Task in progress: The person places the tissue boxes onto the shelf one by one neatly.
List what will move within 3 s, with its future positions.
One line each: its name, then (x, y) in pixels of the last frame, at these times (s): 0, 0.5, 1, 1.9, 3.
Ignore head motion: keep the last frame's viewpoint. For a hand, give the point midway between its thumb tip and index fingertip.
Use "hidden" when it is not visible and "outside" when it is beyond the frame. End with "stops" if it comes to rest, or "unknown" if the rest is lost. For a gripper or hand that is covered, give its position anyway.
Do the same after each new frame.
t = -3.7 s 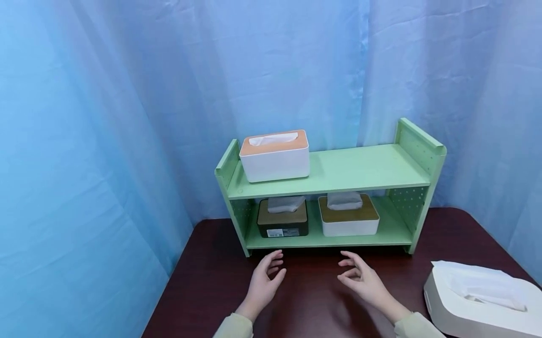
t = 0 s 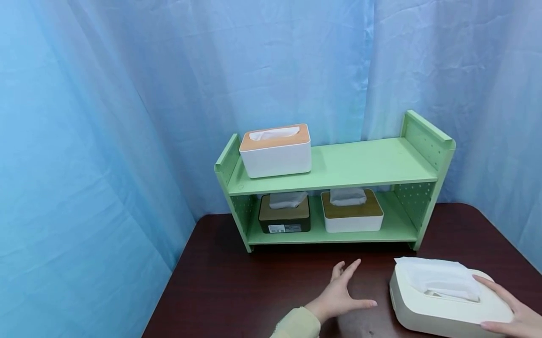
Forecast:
cream rounded tissue box: hidden (423, 298) (403, 297) (371, 297) (355, 294)
left hand: (370, 277) (377, 286) (375, 289) (346, 293) (332, 291)

